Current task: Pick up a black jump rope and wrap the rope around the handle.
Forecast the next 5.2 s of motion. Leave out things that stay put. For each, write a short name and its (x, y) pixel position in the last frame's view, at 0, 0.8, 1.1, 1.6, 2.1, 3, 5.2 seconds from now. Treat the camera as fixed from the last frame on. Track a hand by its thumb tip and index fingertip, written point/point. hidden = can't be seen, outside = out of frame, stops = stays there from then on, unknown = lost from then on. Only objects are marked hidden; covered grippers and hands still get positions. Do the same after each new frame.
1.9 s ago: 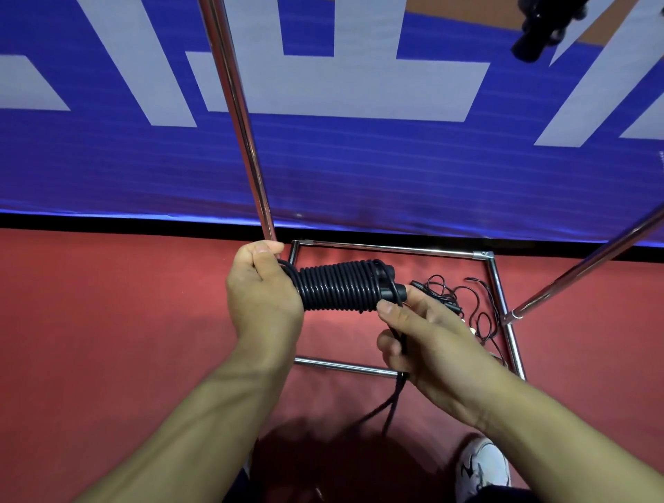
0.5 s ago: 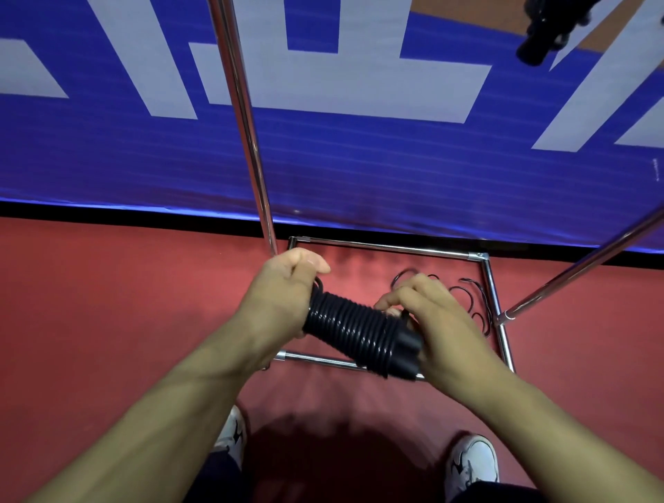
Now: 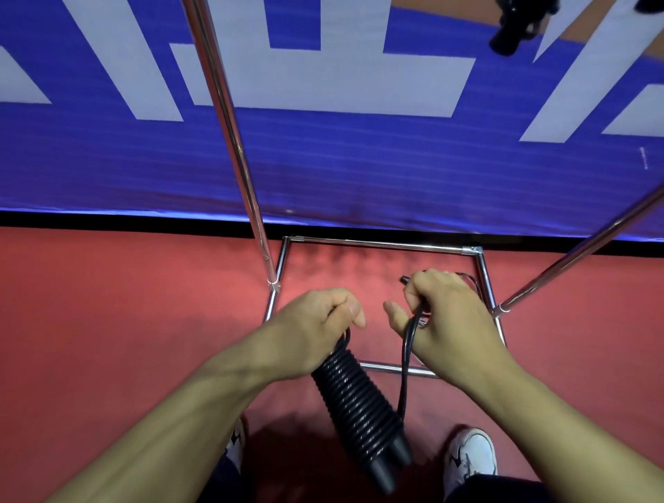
black jump rope: (360, 410) (346, 357) (337, 322) (374, 387) (337, 317) (327, 282) (379, 358)
left hand: (355, 303)/(363, 327) (320, 273)/(328, 278) (306, 260)/(321, 267) (352, 291)/(368, 306) (302, 265)/(316, 264) (256, 252)/(277, 253) (372, 258)/(367, 264)
right hand: (388, 310)/(418, 316) (374, 373)/(360, 377) (351, 344)/(333, 344) (417, 288)/(421, 290) (318, 356)/(304, 350) (353, 327)/(334, 331) (350, 311)/(344, 303)

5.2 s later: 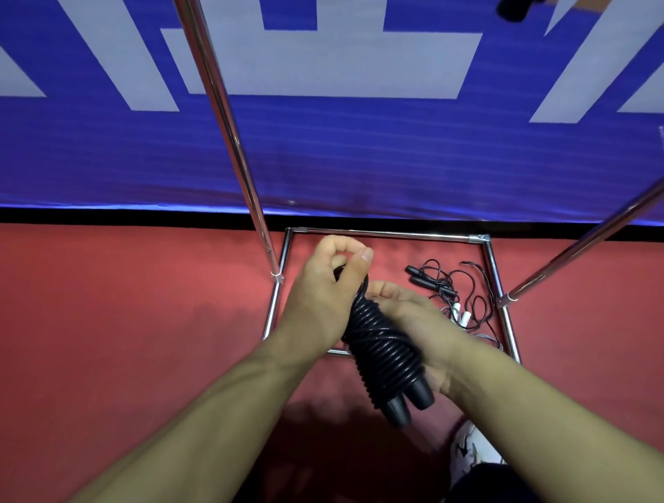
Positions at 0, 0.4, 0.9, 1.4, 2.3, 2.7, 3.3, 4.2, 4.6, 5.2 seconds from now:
black jump rope: (381, 351) (378, 359) (341, 310) (342, 315) (355, 336) (345, 279) (353, 282) (360, 341) (403, 420) hidden
left hand: (372, 247)/(367, 254) (406, 256)/(382, 275) (373, 239)/(368, 273) (388, 245)/(380, 285) (392, 263)/(393, 295) (383, 271)/(373, 269) (374, 284)/(359, 268) (402, 287)/(396, 259) (461, 342)/(441, 275) unknown
right hand: (351, 303)/(345, 294) (402, 283)/(399, 278) (360, 282)/(364, 253) (362, 290)/(357, 249) (367, 281)/(374, 269) (391, 265)/(390, 254) (361, 285)/(366, 288) (385, 274)/(371, 285) (426, 286)/(400, 290) unknown

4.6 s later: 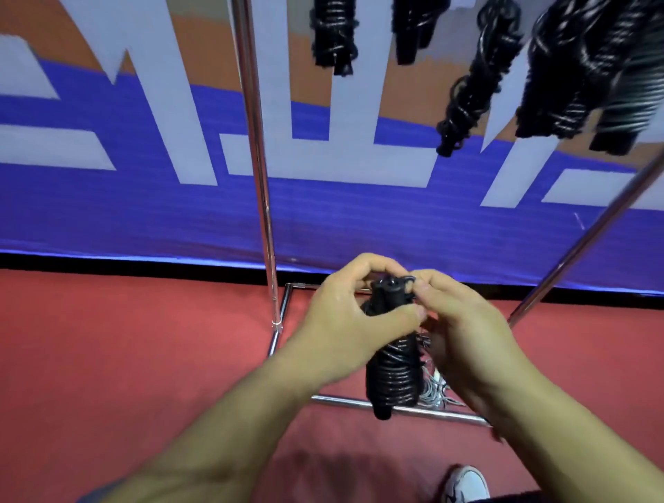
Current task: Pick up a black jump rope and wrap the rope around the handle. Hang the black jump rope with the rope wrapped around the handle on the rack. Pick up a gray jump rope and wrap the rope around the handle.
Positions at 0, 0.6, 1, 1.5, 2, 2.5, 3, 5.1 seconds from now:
black jump rope: (393, 353) hidden hidden outside outside outside outside hidden
gray jump rope with white handles: (435, 388) (435, 388) (435, 388) (435, 388) (435, 388) (435, 388) (435, 388) (433, 360)
left hand: (423, 317)/(412, 282) outside unknown

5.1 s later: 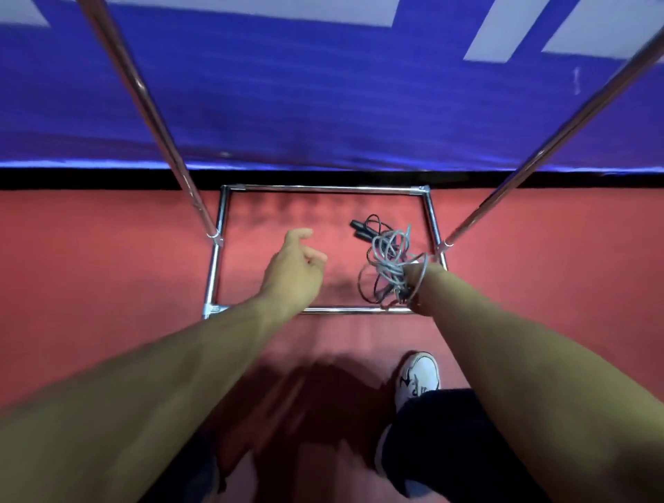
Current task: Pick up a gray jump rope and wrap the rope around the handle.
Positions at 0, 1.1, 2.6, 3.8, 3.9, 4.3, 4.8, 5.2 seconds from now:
gray jump rope with white handles: (392, 264) (301, 239) (273, 226) (216, 198) (203, 192) (196, 189) (211, 202) (197, 194)
left hand: (312, 259)/(313, 236) (279, 187)/(303, 229) (294, 209)/(311, 213) (240, 170)/(254, 179) (230, 168)/(239, 178) (224, 163)/(236, 170) (225, 168)/(234, 174) (226, 169)/(234, 175)
right hand: (390, 267)/(394, 274) (297, 262)/(312, 238) (299, 270)/(301, 286) (279, 274)/(287, 283) (294, 256)/(299, 269) (328, 217)/(323, 236) (284, 277)/(301, 272) (305, 250)/(306, 242)

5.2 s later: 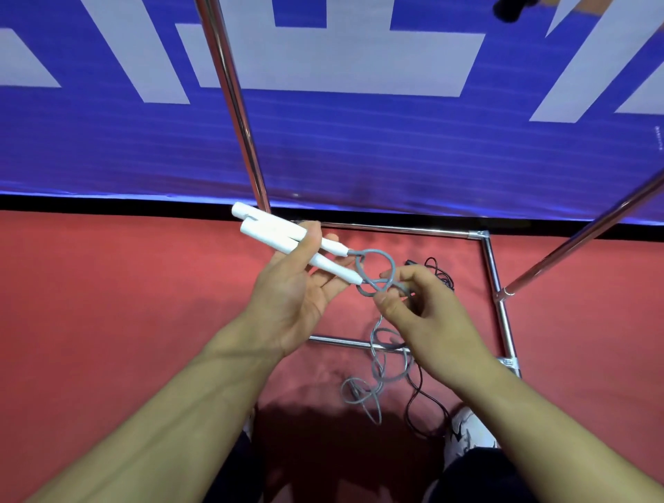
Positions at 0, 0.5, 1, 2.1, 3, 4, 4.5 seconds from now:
gray jump rope with white handles: (295, 242) (308, 242) (284, 238) (340, 257) (264, 236) (366, 260) (367, 252)
left hand: (322, 226)/(327, 230) (336, 231)/(338, 224) (304, 218)/(310, 220) (363, 249)/(380, 250) (280, 210)/(289, 213) (386, 293)/(372, 285) (385, 275)/(362, 269)
right hand: (377, 294)/(378, 287) (362, 294)/(364, 282) (374, 309)/(365, 294) (375, 303)/(377, 283) (441, 265)/(439, 254) (399, 282)/(390, 261) (371, 309)/(352, 294)

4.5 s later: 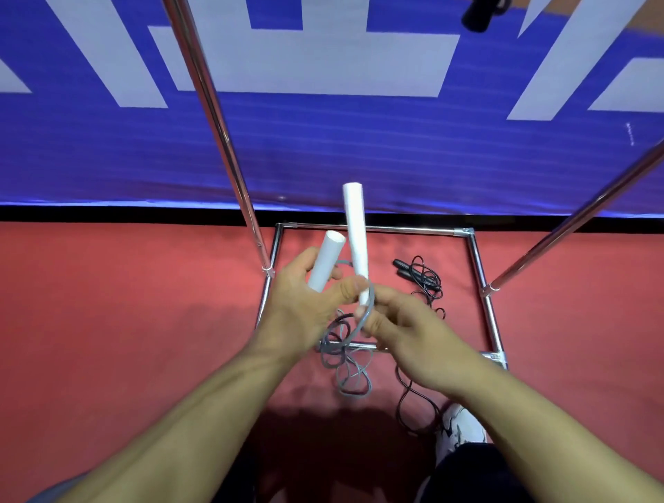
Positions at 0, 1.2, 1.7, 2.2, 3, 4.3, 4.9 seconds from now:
gray jump rope with white handles: (348, 254) (306, 263) (374, 299) (326, 277) outside (310, 357) (327, 329)
left hand: (366, 277)/(344, 271) (294, 220)/(315, 230) (353, 286)/(336, 277) (346, 277)/(350, 282) outside (332, 283)/(346, 294) (379, 316)/(373, 320)
right hand: (353, 311)/(334, 297) (330, 340)/(335, 295) (375, 287)/(379, 289) (375, 292)/(371, 294) (612, 71)/(605, 75) (426, 268)/(414, 260) (451, 256)/(439, 251)

